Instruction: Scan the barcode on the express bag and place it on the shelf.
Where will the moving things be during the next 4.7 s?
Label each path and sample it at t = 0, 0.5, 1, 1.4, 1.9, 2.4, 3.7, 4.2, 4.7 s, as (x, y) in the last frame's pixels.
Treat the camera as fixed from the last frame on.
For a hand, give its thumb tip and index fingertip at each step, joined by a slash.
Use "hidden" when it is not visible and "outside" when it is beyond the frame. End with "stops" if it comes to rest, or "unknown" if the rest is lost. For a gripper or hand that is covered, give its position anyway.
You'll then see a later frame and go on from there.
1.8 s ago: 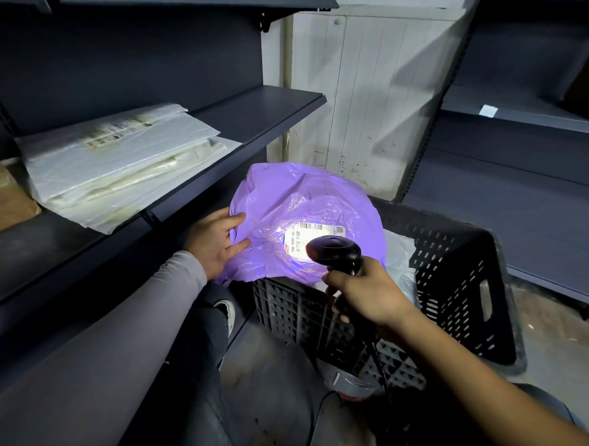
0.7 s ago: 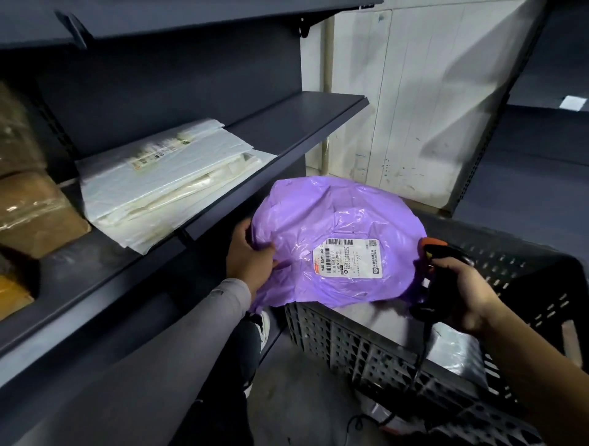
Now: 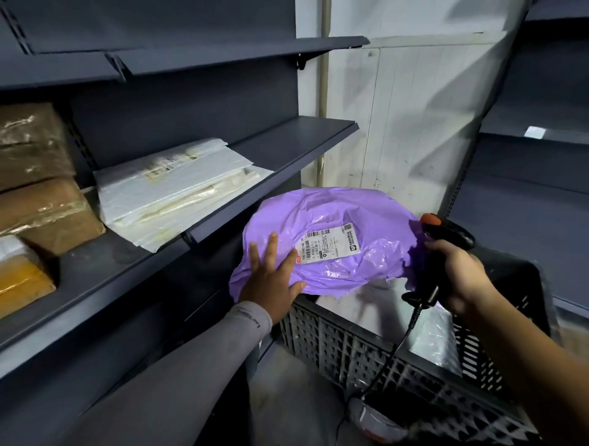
purple plastic express bag: (329, 239) (327, 237) (338, 221) (328, 152) (195, 163) (163, 160) (271, 150) stops
black corded barcode scanner: (438, 253) (432, 246) (458, 226) (470, 166) (296, 157) (238, 148) (320, 158) (425, 226) (435, 282)
left hand: (303, 283)/(294, 249) (315, 287)/(308, 241) (290, 258)/(318, 217) (274, 197)/(306, 147) (164, 196)/(180, 155) (182, 192)/(173, 153) (258, 212)/(248, 185) (346, 255)/(341, 228) (365, 284)/(365, 263)
right hand: (422, 246)/(418, 249) (416, 240)/(414, 243) (435, 223)/(435, 223) (445, 169)/(447, 169) (280, 166)/(278, 176) (228, 159)/(220, 143) (301, 157)/(298, 159) (423, 240)/(428, 236) (429, 295)/(434, 291)

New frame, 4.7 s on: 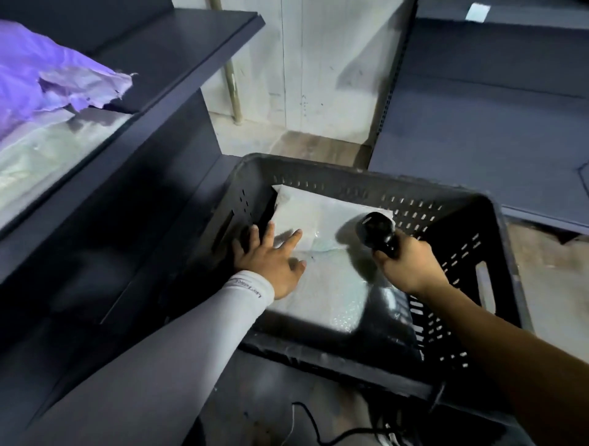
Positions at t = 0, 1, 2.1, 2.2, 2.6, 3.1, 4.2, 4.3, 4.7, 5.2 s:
black corded barcode scanner: (381, 237) (365, 255) (379, 242) (384, 233) (450, 183) (462, 194) (447, 228) (444, 223) (423, 200) (397, 182)
translucent white bubble mailer: (329, 262) (326, 266) (319, 256) (318, 249) (316, 209) (316, 195) (298, 296) (296, 297) (289, 281) (285, 263)
left hand: (301, 257)/(298, 226) (320, 308)/(308, 250) (249, 190)/(271, 226) (242, 184)/(266, 216) (194, 156)/(244, 197) (144, 145)/(216, 182) (169, 205)/(172, 206) (173, 215)/(170, 202) (186, 236)/(187, 195) (192, 264)/(199, 229)
right hand: (376, 255)/(381, 247) (350, 266)/(354, 267) (359, 251)/(362, 249) (366, 242)/(369, 238) (416, 184)/(421, 177) (413, 191)/(407, 192) (396, 253)/(400, 225) (395, 252)/(401, 221) (371, 229)/(385, 203) (353, 207)/(368, 183)

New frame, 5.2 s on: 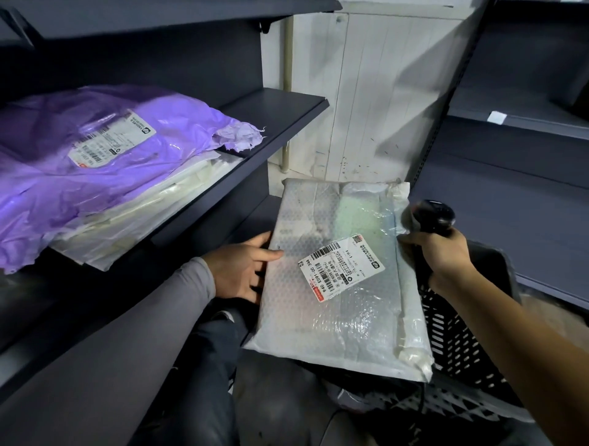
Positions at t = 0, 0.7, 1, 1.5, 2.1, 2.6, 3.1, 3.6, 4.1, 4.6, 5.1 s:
black corded barcode scanner: (431, 225) (429, 228) (412, 240) (362, 254) (365, 269) (372, 267) (420, 218) (368, 202) (316, 185) (232, 167) (233, 136)
translucent white bubble mailer: (341, 274) (325, 263) (312, 235) (306, 201) (301, 203) (298, 208) (303, 217) (274, 204) (218, 148) (150, 141) (126, 125)
left hand: (284, 259)/(288, 238) (270, 255)/(279, 240) (270, 234)/(270, 220) (274, 216)/(270, 199) (266, 218)/(261, 200) (262, 222)/(259, 203) (245, 214)/(251, 192) (253, 181)/(223, 143) (281, 252)/(252, 165) (184, 202)/(162, 156) (114, 166)/(146, 127)
right hand: (398, 239)/(410, 224) (401, 238)/(402, 224) (383, 253)/(383, 235) (338, 270)/(337, 251) (338, 290)/(342, 275) (343, 283)/(344, 268) (394, 209)/(392, 210) (338, 188)/(337, 188) (288, 156)/(286, 163) (200, 139)/(206, 150) (213, 152)/(216, 135)

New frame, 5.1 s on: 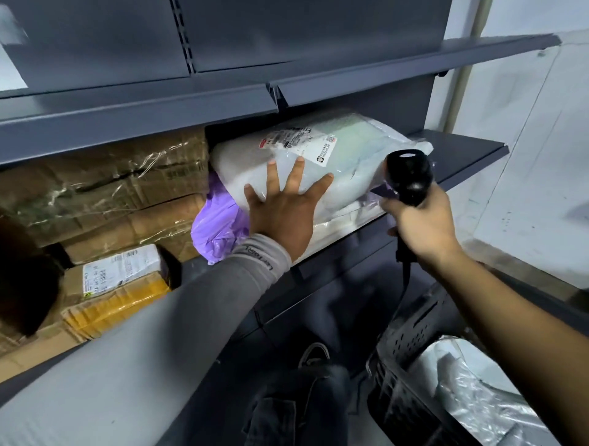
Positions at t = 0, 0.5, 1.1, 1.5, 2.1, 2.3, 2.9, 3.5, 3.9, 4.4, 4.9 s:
black corded barcode scanner: (408, 189) (344, 170) (342, 174) (427, 195) outside outside outside outside outside outside outside
translucent white bubble mailer: (308, 166) (297, 150) (290, 154) (367, 159) stops
silver plastic express bag: (488, 403) (488, 403) (488, 403) (488, 403) (488, 403) (488, 403) (488, 403) outside outside (496, 396) (527, 373)
left hand: (295, 200)/(326, 170) (285, 193)/(295, 159) (287, 196)/(292, 161) (371, 240)/(374, 201) (526, 366)/(531, 319) (548, 404)/(551, 359) outside/(515, 400) (513, 415)/(494, 364) (472, 319)/(468, 341) (484, 324)/(489, 324) (469, 315)/(475, 312)
right hand: (382, 200)/(390, 185) (333, 194)/(330, 154) (327, 192)/(330, 162) (408, 219)/(406, 210) outside outside outside outside outside outside outside

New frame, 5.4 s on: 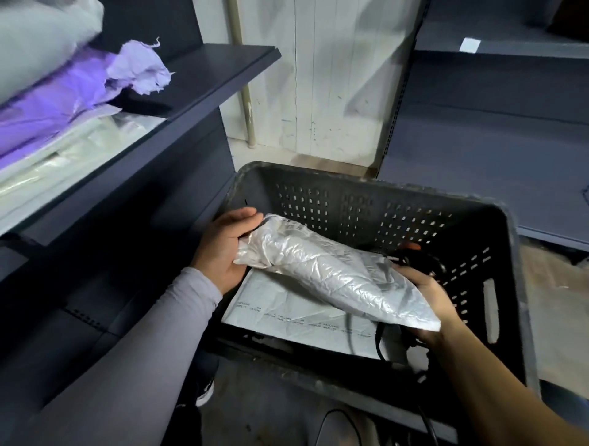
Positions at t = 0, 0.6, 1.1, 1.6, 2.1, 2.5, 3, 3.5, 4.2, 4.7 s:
black corded barcode scanner: (416, 267) (428, 237) (441, 187) (453, 165) (464, 162) (447, 163) (429, 146) (418, 166) (335, 231) (341, 237)
silver plastic express bag: (336, 271) (349, 249) (348, 220) (342, 210) (349, 205) (346, 214) (327, 196) (314, 186) (327, 179) (324, 181)
left hand: (263, 221)/(254, 214) (274, 212)/(266, 200) (269, 198)/(252, 175) (251, 210)/(262, 177) (251, 217)/(264, 191) (263, 218)/(273, 215) (257, 207)/(265, 209) (256, 206)/(263, 205) (267, 211)/(272, 208) (267, 210)/(270, 207)
right hand: (386, 272)/(383, 265) (398, 242)/(386, 245) (405, 211)/(404, 205) (409, 202)/(421, 185) (429, 199)/(432, 192) (424, 199)/(427, 179) (403, 171)/(411, 155) (390, 195)/(393, 181) (307, 244)/(311, 233) (316, 260)/(319, 250)

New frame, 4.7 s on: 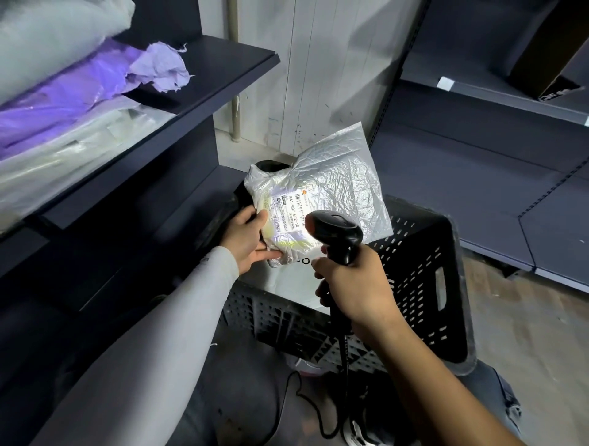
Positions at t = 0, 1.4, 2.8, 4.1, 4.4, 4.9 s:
black corded barcode scanner: (339, 244) (351, 158) (59, 30) outside (1, 46) (192, 95)
silver plastic express bag: (322, 193) (256, 169) outside outside outside outside
left hand: (268, 212)/(270, 209) (248, 238)/(221, 165) outside outside outside (180, 198)/(140, 145)
right hand: (317, 261)/(320, 253) (326, 160)/(323, 145) (27, 66)/outside (1, 93)/outside (32, 96)/outside (185, 134)/(197, 137)

